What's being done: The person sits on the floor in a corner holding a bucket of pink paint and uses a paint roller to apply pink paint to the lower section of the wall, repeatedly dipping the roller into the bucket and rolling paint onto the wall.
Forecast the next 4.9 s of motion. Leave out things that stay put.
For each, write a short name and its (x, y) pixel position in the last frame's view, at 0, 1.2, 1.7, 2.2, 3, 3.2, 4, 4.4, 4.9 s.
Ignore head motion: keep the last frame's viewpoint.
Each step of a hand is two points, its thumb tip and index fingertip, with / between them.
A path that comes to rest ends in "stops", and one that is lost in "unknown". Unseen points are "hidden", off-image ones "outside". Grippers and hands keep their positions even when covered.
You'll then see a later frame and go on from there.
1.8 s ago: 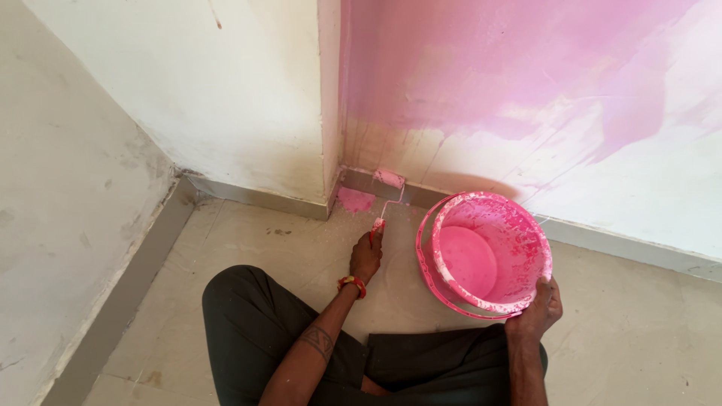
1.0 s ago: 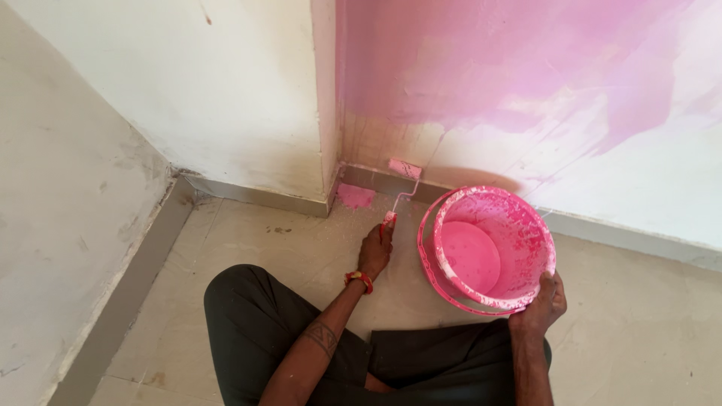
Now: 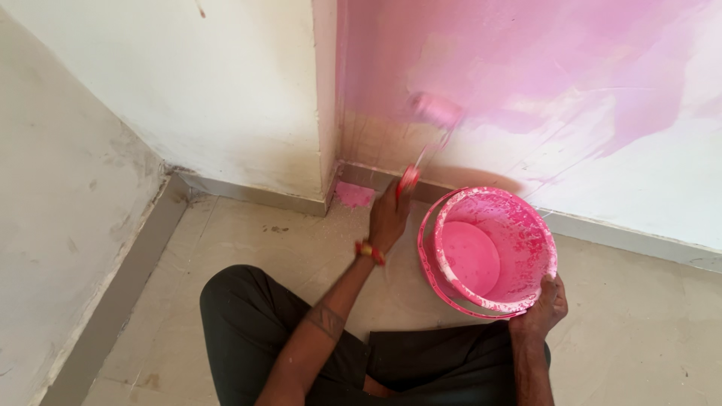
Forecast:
small paint roller with red handle: (423, 153) (372, 167) (378, 81) (363, 172) (361, 172) (365, 136) (357, 172) outside (384, 142)
pink paint bucket: (489, 253) (493, 252) (493, 251) (492, 250) (492, 251) (490, 250) (481, 247) (479, 248) (476, 246)
left hand: (409, 187)/(407, 182) (367, 194)/(367, 205) (366, 135)/(369, 154) (362, 199)/(367, 222) (358, 201)/(365, 223) (362, 171)/(364, 180) (356, 196)/(354, 220) (435, 10)/(421, 48) (380, 176)/(381, 197)
right hand: (549, 276)/(544, 263) (554, 276)/(548, 263) (554, 277)/(547, 264) (555, 275)/(549, 263) (552, 276)/(545, 264) (551, 273)/(544, 262) (540, 269)/(538, 260) stops

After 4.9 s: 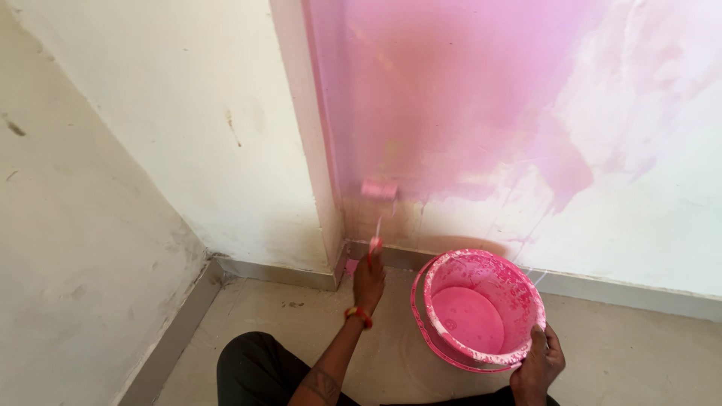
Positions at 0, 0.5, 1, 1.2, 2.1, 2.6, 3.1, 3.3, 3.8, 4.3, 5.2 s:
small paint roller with red handle: (379, 220) (360, 51) (377, 223) (379, 186) (400, 215) (415, 19) (391, 186) (398, 114) (402, 40) (382, 215) (381, 185)
left hand: (377, 248)/(383, 268) (370, 82)/(375, 110) (376, 247)/(378, 268) (379, 220)/(381, 238) (396, 244)/(397, 261) outside/(431, 32) (385, 215)/(390, 233) (389, 156)/(394, 173) (401, 61)/(405, 87) (379, 242)/(385, 262) (361, 243)/(369, 250)
right hand: (539, 327)/(539, 318) (538, 329)/(538, 320) (541, 329)/(540, 321) (542, 328)/(541, 320) (540, 327)/(540, 318) (538, 329)/(537, 319) (540, 326)/(539, 317) (539, 327)/(539, 319) (541, 329)/(539, 320) (553, 328)/(572, 322) (372, 238)/(391, 212)

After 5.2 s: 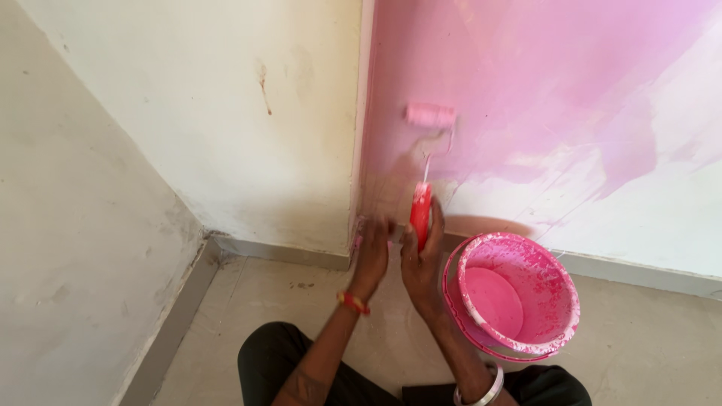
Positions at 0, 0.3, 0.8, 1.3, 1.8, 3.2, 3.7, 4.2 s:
small paint roller with red handle: (428, 166) (511, 28) (531, 139) (595, 135) (547, 195) (529, 186) (575, 116) (558, 105)
pink paint bucket: (511, 297) (511, 297) (509, 296) (482, 300) (401, 315) (387, 310) stops
left hand: (386, 225)/(391, 230) (449, 283)/(439, 284) (463, 289)/(462, 294) (434, 298)/(433, 301) (336, 313)/(349, 307) (325, 322)/(339, 329) (329, 324)/(341, 330) (330, 324)/(341, 331)
right hand: (413, 226)/(440, 198) (483, 114)/(528, 67) (523, 201)/(552, 168) (577, 206)/(609, 170) (537, 249)/(557, 226) (508, 236)/(533, 212) (538, 181)/(579, 153) (533, 172)/(570, 138)

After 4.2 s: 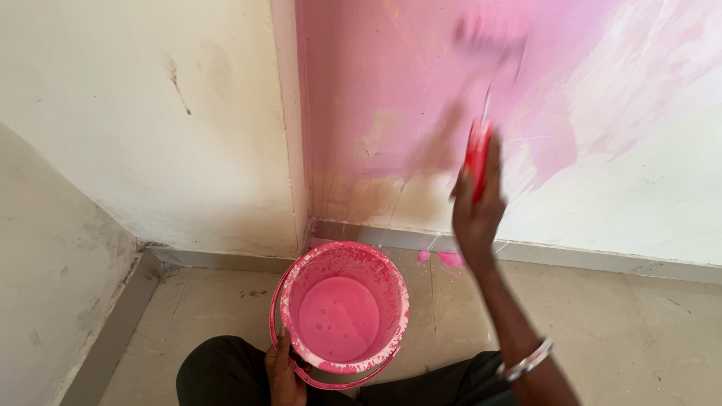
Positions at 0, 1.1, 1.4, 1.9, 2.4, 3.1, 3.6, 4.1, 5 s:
small paint roller with red handle: (486, 101) (396, 67) (420, 101) (450, 116) (435, 75) (513, 66) (450, 198) (449, 206) (464, 191)
left hand: (284, 331)/(296, 337) (287, 331)/(299, 337) (290, 331)/(302, 336) (289, 330)/(299, 336) (287, 332)/(297, 335) (281, 333)/(292, 336) (276, 336)/(287, 336) (265, 339)/(276, 329) (267, 341)/(278, 332)
right hand: (468, 167)/(499, 134) (421, 132)/(429, 86) (439, 162)/(450, 120) (464, 177)/(479, 139) (450, 137)/(465, 99) (495, 121)/(506, 100) (439, 241)/(445, 229) (438, 250)/(441, 243) (449, 238)/(453, 229)

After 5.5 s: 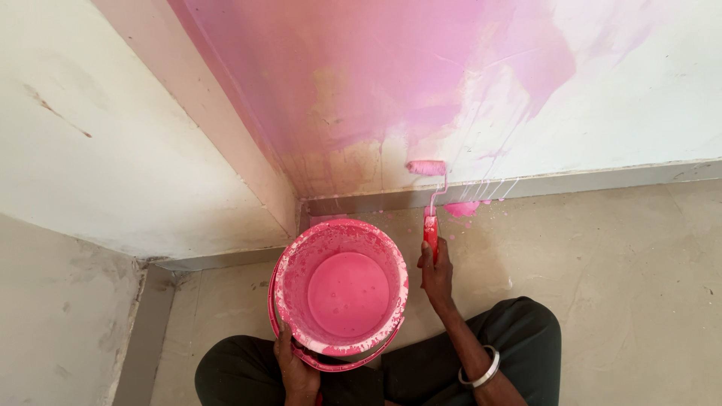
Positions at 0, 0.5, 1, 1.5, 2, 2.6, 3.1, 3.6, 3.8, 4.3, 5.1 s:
small paint roller with red handle: (432, 200) (487, 110) (458, 174) (475, 122) (460, 155) (453, 172) (477, 86) (446, 176) (452, 152) (468, 119) (572, 99)
right hand: (426, 244)/(425, 240) (467, 171)/(465, 171) (453, 219)/(457, 214) (462, 178)/(466, 170) (450, 203)/(452, 202) (445, 217)/(455, 210) (463, 152)/(464, 149) (440, 221)/(444, 220) (443, 200)/(447, 197) (454, 172)/(459, 166) (558, 157)/(554, 153)

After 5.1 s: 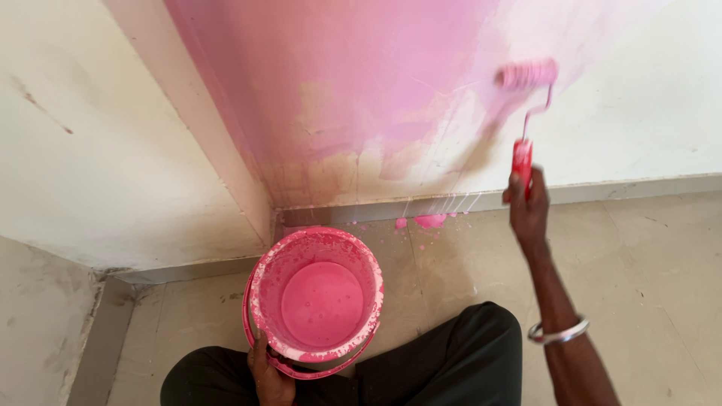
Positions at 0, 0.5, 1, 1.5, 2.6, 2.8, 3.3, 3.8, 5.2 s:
small paint roller with red handle: (526, 123) (467, 184) (496, 100) (444, 177) (433, 131) (432, 117) (401, 197) (395, 180) (375, 170)
right hand: (515, 172)/(512, 169) (463, 223)/(462, 223) (477, 162)/(476, 161) (436, 217)/(437, 214) (424, 184)/(429, 180) (419, 171)/(422, 167) (395, 237)/(402, 233) (389, 222)/(401, 215) (373, 215)/(383, 210)

